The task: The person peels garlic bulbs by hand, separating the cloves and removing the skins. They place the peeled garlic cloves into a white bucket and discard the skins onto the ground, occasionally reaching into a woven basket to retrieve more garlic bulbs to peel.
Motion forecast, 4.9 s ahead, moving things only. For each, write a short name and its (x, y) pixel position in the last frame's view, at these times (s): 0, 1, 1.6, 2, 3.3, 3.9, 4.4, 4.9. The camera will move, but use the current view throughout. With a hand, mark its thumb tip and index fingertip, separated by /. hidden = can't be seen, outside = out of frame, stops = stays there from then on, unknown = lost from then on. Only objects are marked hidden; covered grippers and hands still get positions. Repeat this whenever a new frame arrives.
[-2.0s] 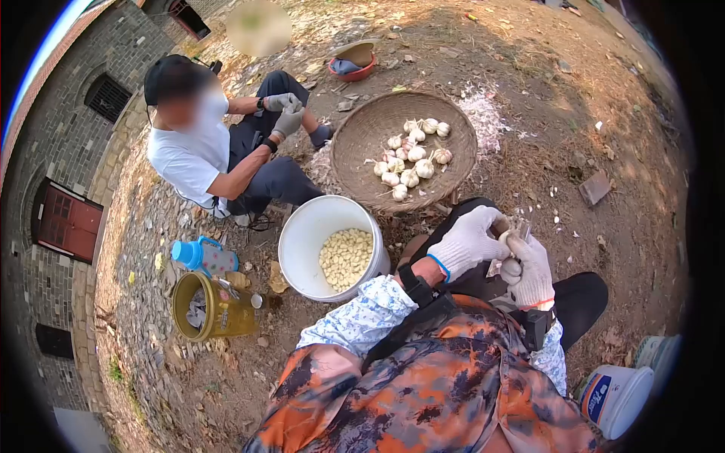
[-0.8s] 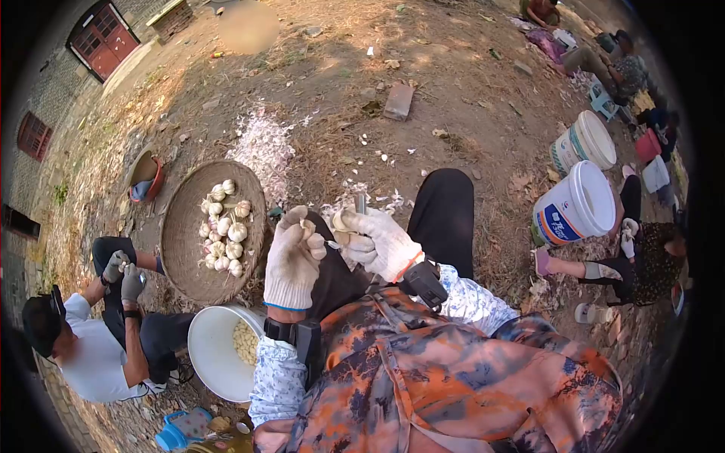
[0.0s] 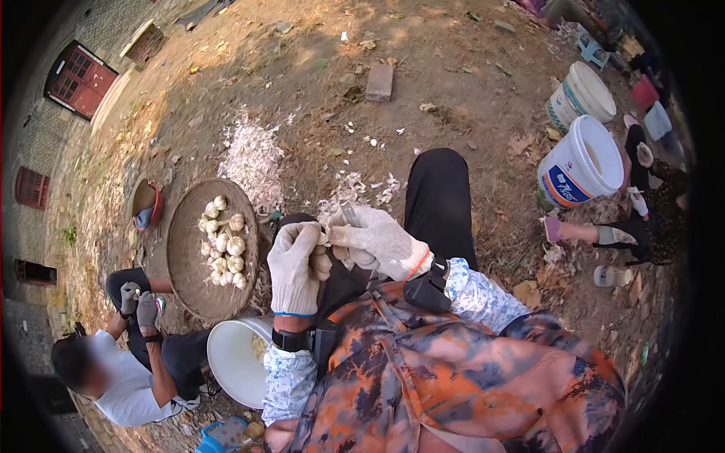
small metal knife: (349, 215) (350, 222) hidden hidden (347, 224) (337, 236) (342, 227) (347, 217)
handful of garlic cloves: (323, 238) hidden (321, 233) (320, 246) (325, 237) (324, 238) (308, 239) (327, 227)
left hand: (311, 225)/(317, 230) (334, 216)/(334, 218) (308, 220)/(324, 223) (311, 231)/(323, 236) (328, 237)/(332, 226) (324, 240)/(320, 223) (311, 243)/(313, 229) (315, 221)/(323, 213)
right hand: (335, 228)/(335, 232) (342, 236)/(345, 223) (333, 242)/(337, 234) (330, 253)/(340, 262) (334, 237)/(343, 242) (336, 248)/(339, 243) (339, 230)/(343, 241) (338, 234)/(341, 235)

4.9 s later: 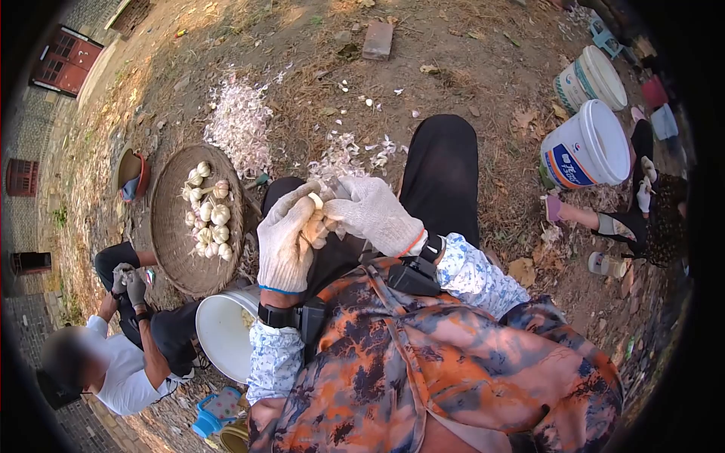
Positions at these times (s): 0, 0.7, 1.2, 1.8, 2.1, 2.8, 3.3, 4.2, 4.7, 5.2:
small metal knife: (339, 189) (360, 173) (344, 181) (343, 191) (350, 184) (336, 187) (338, 189) (352, 175) stops
handful of garlic cloves: (315, 202) (308, 205) (322, 199) (311, 201) (305, 202) (314, 206) (322, 209) (295, 210) (311, 203) (303, 214)
left hand: (301, 195)/(311, 184) (296, 198)/(317, 192) (319, 207)/(317, 188) (321, 204)/(329, 194) (307, 202)/(313, 195) (324, 215)/(326, 198) (307, 204)/(319, 196) (288, 204)/(297, 190) (283, 189)/(308, 174) (291, 201)/(300, 180)
right hand: (328, 209)/(331, 210) (345, 192)/(339, 191) (334, 199)/(344, 213) (333, 205)/(333, 212) (338, 209)/(334, 210) (330, 211)/(336, 213) (331, 204)/(335, 207) (343, 199)/(341, 194) (316, 223)/(317, 195) (339, 189)/(339, 193)

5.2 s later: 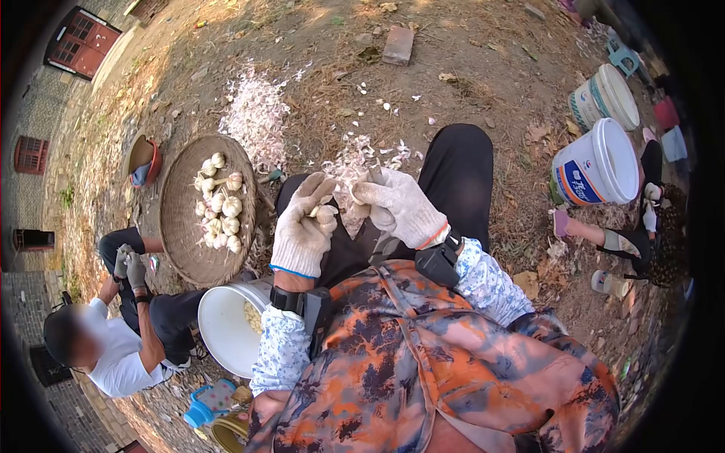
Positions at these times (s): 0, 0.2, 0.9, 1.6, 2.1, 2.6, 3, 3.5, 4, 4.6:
small metal knife: (375, 176) (380, 173) (364, 182) hidden hidden (336, 210) (343, 207) hidden hidden (356, 188)
handful of garlic cloves: (319, 211) (325, 211) (346, 188) (322, 202) (329, 216) (321, 205) (322, 209) (331, 211) (331, 217) (335, 203)
left hand: (309, 196)/(319, 177) (317, 196)/(325, 190) (335, 181)/(343, 188) (316, 186)/(329, 187) (340, 211)/(342, 198) (303, 194)/(332, 190) (323, 215)/(323, 192) (329, 224)/(334, 197) (329, 225)/(335, 197) (324, 197)/(333, 186)
right hand: (359, 188)/(359, 192) (364, 183)/(363, 190) (348, 195)/(359, 184) (350, 207)/(349, 183) (338, 229)/(336, 217) (341, 224)/(347, 237) (343, 219)/(345, 213) (343, 213)/(351, 206) (341, 226)/(347, 219) (346, 203)/(351, 207)

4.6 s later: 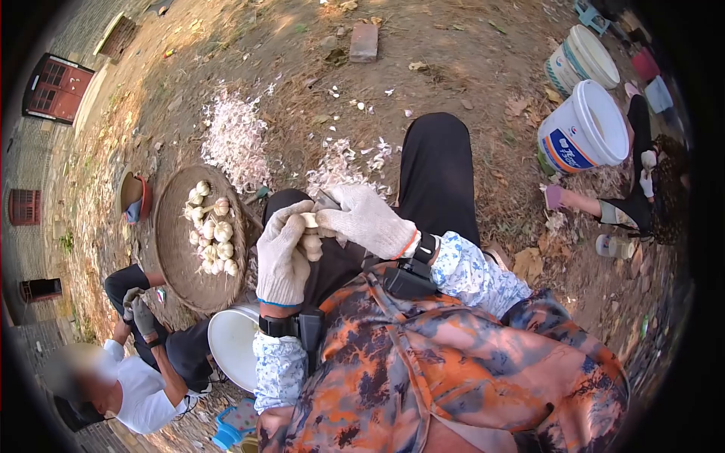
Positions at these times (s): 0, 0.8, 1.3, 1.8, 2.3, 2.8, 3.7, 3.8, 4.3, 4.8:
small metal knife: (327, 202) (329, 187) (312, 198) (293, 210) (297, 218) (322, 200) (319, 199) (317, 200) (255, 222) (198, 239)
handful of garlic cloves: (309, 220) (273, 234) (272, 247) (281, 239) (285, 238) (238, 276) hidden hidden hidden hidden
pink-streaked garlic bulb: (231, 267) (231, 267) (231, 267) (231, 267) (231, 267) (231, 267) (219, 265) (221, 265) (235, 246) (231, 267)
left hand: (297, 217)/(306, 203) (231, 231)/(268, 212) (236, 238)/(273, 221) (262, 239)/(279, 230) (276, 239)/(282, 226) (226, 274)/(232, 259) (232, 259)/(222, 260) (233, 261)/(223, 263) (202, 250)/(211, 237) (201, 293)/(205, 286)
right hand: (319, 219)/(326, 222) (326, 191)/(321, 177) (279, 250)/(264, 232) (284, 228)/(291, 233) (289, 235)/(300, 237) (322, 213)/(326, 201) (316, 214)/(322, 212) (315, 212)/(318, 210) (253, 235)/(256, 224) (200, 242)/(197, 237)

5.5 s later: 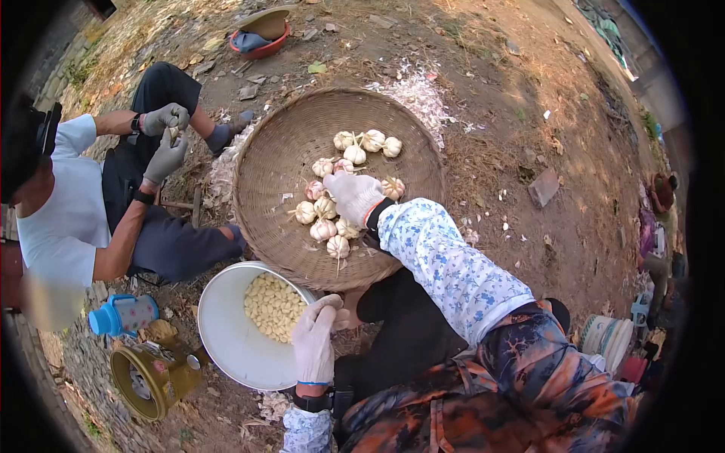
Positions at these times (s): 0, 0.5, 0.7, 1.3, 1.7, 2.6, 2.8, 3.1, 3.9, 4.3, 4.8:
small metal knife: (424, 258) (443, 284) (489, 304) (538, 359) (533, 360) (547, 364) (550, 363) (543, 362) (527, 359) (531, 356) (532, 353)
cream garlic bulb: (368, 234) (398, 275) (440, 295) (483, 324) (483, 330) (499, 333) (498, 328) (468, 330) (443, 343) (452, 346) (443, 347)
left hand: (328, 309)/(335, 300) (407, 293)/(402, 270) (452, 324)/(451, 300) (520, 369)/(520, 342) (522, 371)/(519, 346) (532, 370)/(532, 351) (530, 357)/(529, 343) (515, 334)/(523, 329) (510, 338)/(506, 326) (520, 350)/(515, 353) (511, 348)/(500, 353)
right hand: (341, 196)/(332, 184) (424, 307)/(428, 269) (470, 329)/(467, 296) (525, 376)/(533, 338) (521, 373)/(528, 341) (537, 377)/(539, 349) (538, 377)/(542, 349) (523, 377)/(540, 361) (516, 374)/(514, 361) (515, 371)/(512, 372) (495, 386)/(499, 374)

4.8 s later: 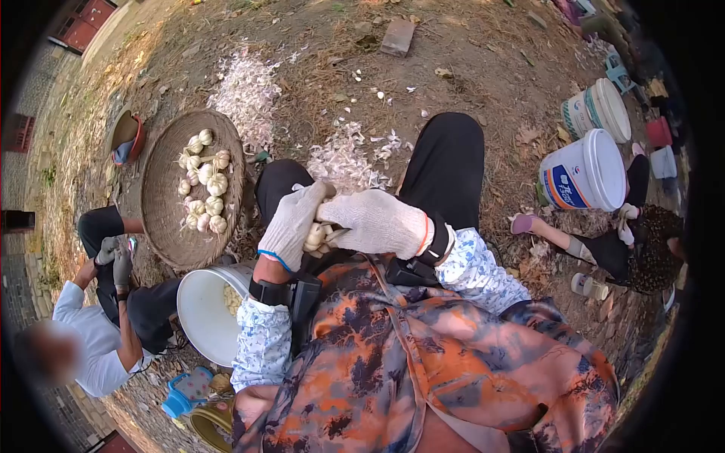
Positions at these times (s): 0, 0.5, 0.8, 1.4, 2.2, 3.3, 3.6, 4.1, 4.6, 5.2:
small metal knife: (352, 177) (356, 173) (367, 163) (347, 172) (342, 199) (351, 192) (353, 190) (366, 171) (378, 152) (353, 153)
cream garlic bulb: (316, 237) (321, 228) (323, 232) (316, 225) (316, 205) (318, 193) (313, 195) (326, 209) (321, 211) (318, 222)
left hand: (321, 190)/(333, 204) (322, 177)/(342, 186) (334, 189)/(336, 169) (316, 179)/(327, 174) (294, 172)/(308, 177) (295, 154)/(311, 164) (278, 151)/(304, 158) (309, 159)/(323, 173) (309, 159)/(334, 162) (320, 169)/(331, 174)
right hand: (335, 239)/(325, 224) (340, 191)/(342, 206) (348, 174)/(347, 186) (334, 190)/(340, 194) (320, 220)/(319, 185) (334, 205)/(337, 177) (329, 210)/(330, 185) (326, 219)/(320, 198) (360, 156)/(354, 171) (338, 162)/(347, 154)

